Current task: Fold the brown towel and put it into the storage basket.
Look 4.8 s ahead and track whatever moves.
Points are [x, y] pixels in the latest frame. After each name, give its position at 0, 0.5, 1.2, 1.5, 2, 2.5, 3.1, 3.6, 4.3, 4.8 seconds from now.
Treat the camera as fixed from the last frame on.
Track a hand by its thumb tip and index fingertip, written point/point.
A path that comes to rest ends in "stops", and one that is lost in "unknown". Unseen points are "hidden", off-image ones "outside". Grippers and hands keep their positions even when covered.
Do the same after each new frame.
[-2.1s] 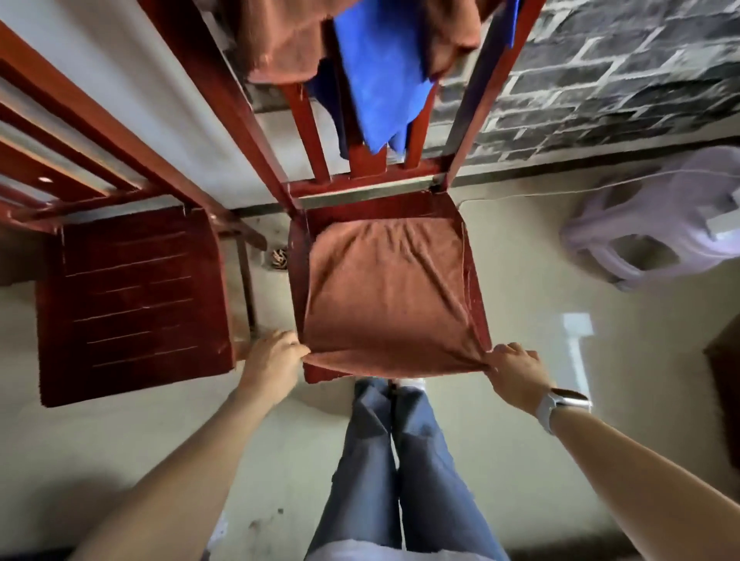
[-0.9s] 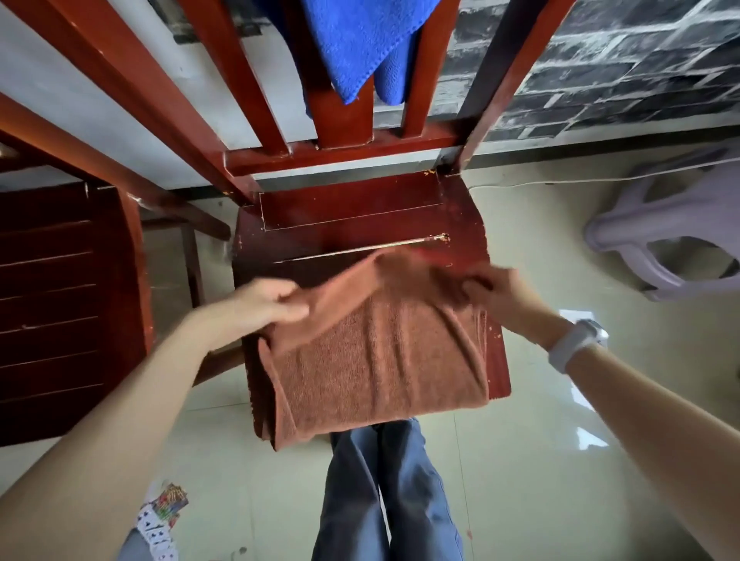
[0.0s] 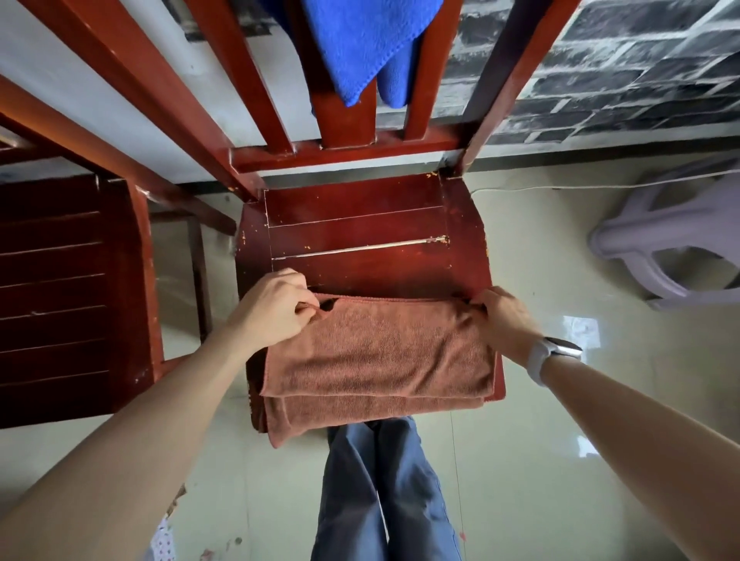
brown towel: [377, 359] [385, 392] [450, 280] hidden hidden hidden [405, 219] [364, 194] [373, 346] [371, 254]
left hand: [310, 308]/[319, 306] [235, 374]/[251, 359] unknown
right hand: [473, 306]/[468, 304] [550, 364]/[535, 357] unknown

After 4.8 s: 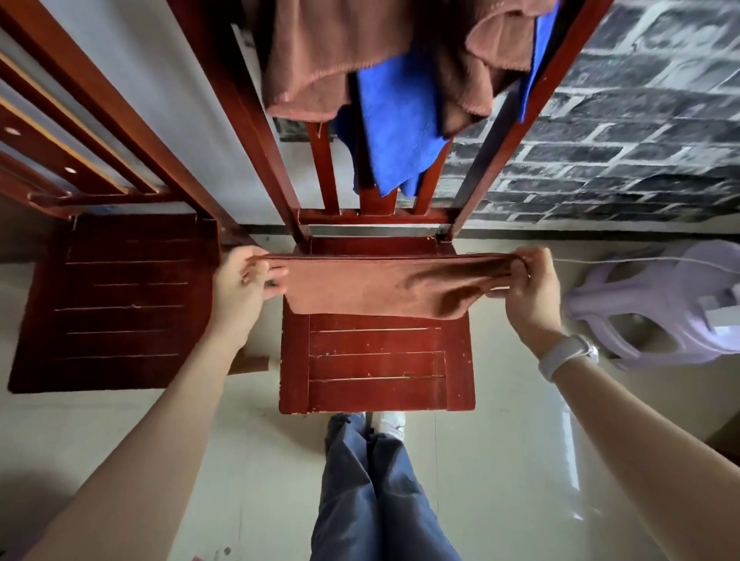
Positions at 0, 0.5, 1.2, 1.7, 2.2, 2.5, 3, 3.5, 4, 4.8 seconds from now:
brown towel: [385, 285] [384, 237] [379, 340] [379, 340] [379, 340] [378, 342] [379, 324] [378, 318] [378, 346] [381, 358]
left hand: [260, 259]/[267, 249] [244, 251]/[252, 240] [282, 446]/[294, 440] [369, 317]/[364, 294] [311, 281]/[311, 264] [311, 272]/[308, 260] [298, 239]/[293, 235] [291, 265]/[287, 261] [291, 365]/[292, 363] [294, 408]/[296, 406]
right hand: [518, 260]/[511, 253] [553, 224]/[549, 217] [480, 451]/[464, 438] [393, 323]/[388, 298] [458, 279]/[459, 265] [450, 270]/[446, 265] [467, 238]/[468, 236] [473, 265]/[472, 262] [471, 369]/[466, 365] [471, 414]/[467, 408]

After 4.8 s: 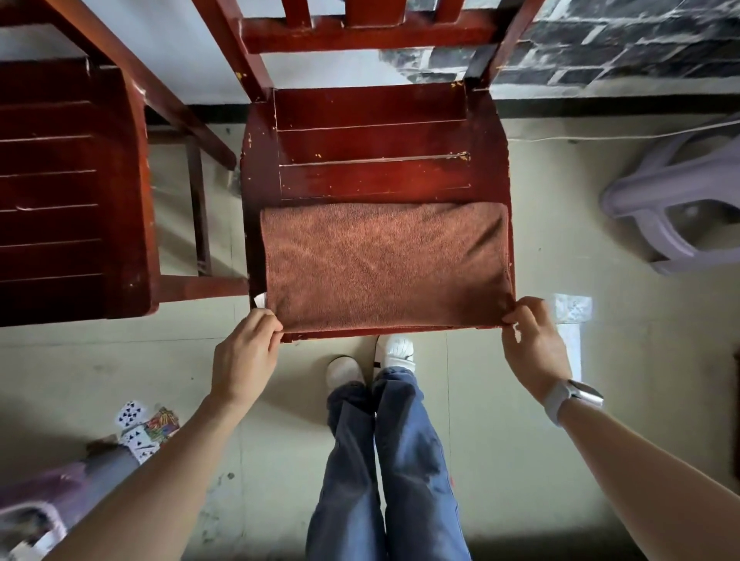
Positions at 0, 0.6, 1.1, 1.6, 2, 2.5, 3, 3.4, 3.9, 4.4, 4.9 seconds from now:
brown towel: [387, 266] [386, 268] [386, 268] [386, 268] [384, 269] [383, 269] [383, 267] [355, 264] [325, 269] [311, 276] [310, 270]
left hand: [274, 336]/[275, 334] [344, 261]/[342, 233] [335, 241]/[324, 204] [348, 274]/[336, 232] [352, 288]/[338, 257] [341, 290]/[336, 258] [342, 302]/[336, 261] [323, 279]/[325, 264] [318, 300]/[297, 293] [277, 328]/[272, 313] [259, 319]/[250, 314]
right hand: [512, 332]/[508, 324] [435, 271]/[424, 244] [446, 237]/[448, 202] [503, 257]/[508, 257] [499, 272]/[499, 275] [485, 266]/[494, 273] [494, 250]/[499, 251] [417, 242]/[422, 247] [332, 208]/[326, 183] [272, 209]/[277, 200] [274, 199]/[277, 184]

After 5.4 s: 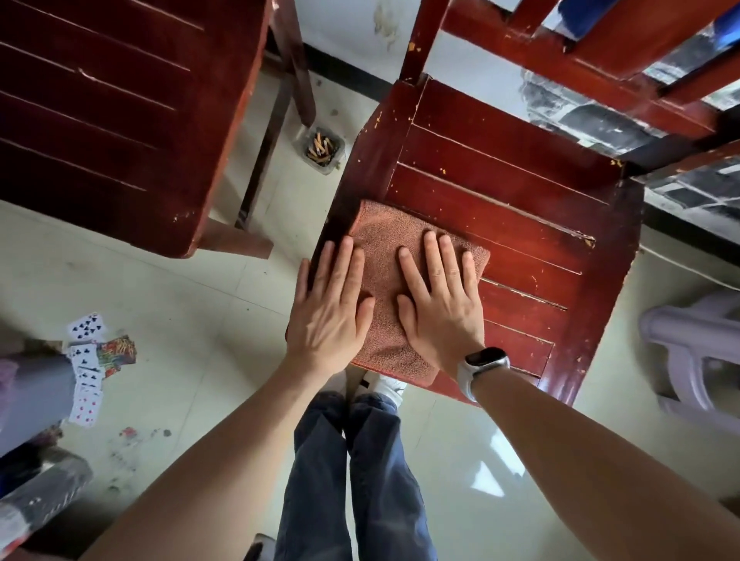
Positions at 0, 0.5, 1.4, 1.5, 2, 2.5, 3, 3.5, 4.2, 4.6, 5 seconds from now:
brown towel: [391, 289] [396, 294] [462, 281] [467, 284] [458, 284] [658, 468] hidden hidden outside outside outside
left hand: [368, 298]/[353, 251] [400, 245]/[406, 198] [417, 256]/[418, 217] [422, 232]/[412, 197] [430, 223]/[417, 206] [630, 364]/[603, 291] unknown
right hand: [402, 292]/[407, 248] [429, 329]/[451, 339] [519, 270]/[542, 241] [547, 298]/[562, 290] [500, 306]/[498, 313] outside unknown

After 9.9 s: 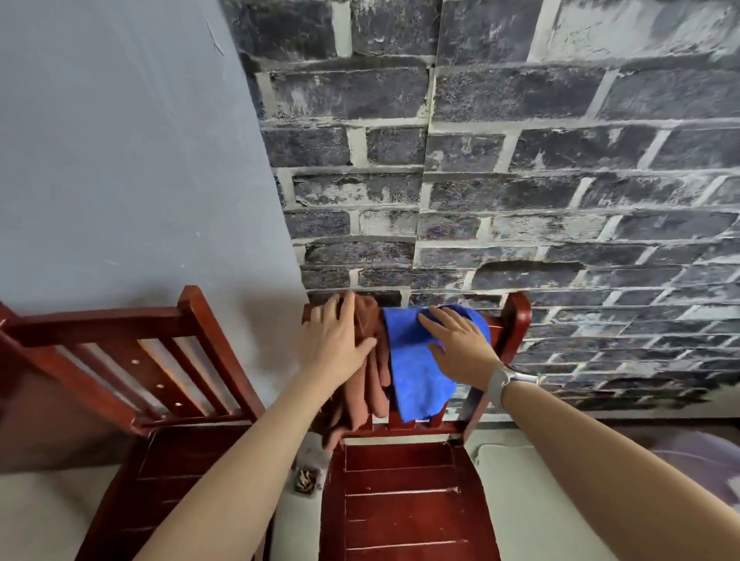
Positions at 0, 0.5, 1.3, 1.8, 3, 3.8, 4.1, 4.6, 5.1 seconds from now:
brown towel: [361, 361] [337, 325] outside outside outside outside outside outside [457, 555]
left hand: [368, 337]/[351, 292] [306, 274]/[288, 253] [340, 488]/[329, 454] outside outside/[368, 556] outside outside outside/[325, 538] [324, 451]/[319, 442]
right hand: [431, 340]/[419, 308] [432, 346]/[421, 309] [363, 504]/[363, 509] outside [661, 558]/[649, 548] outside outside outside [573, 468]/[577, 463]

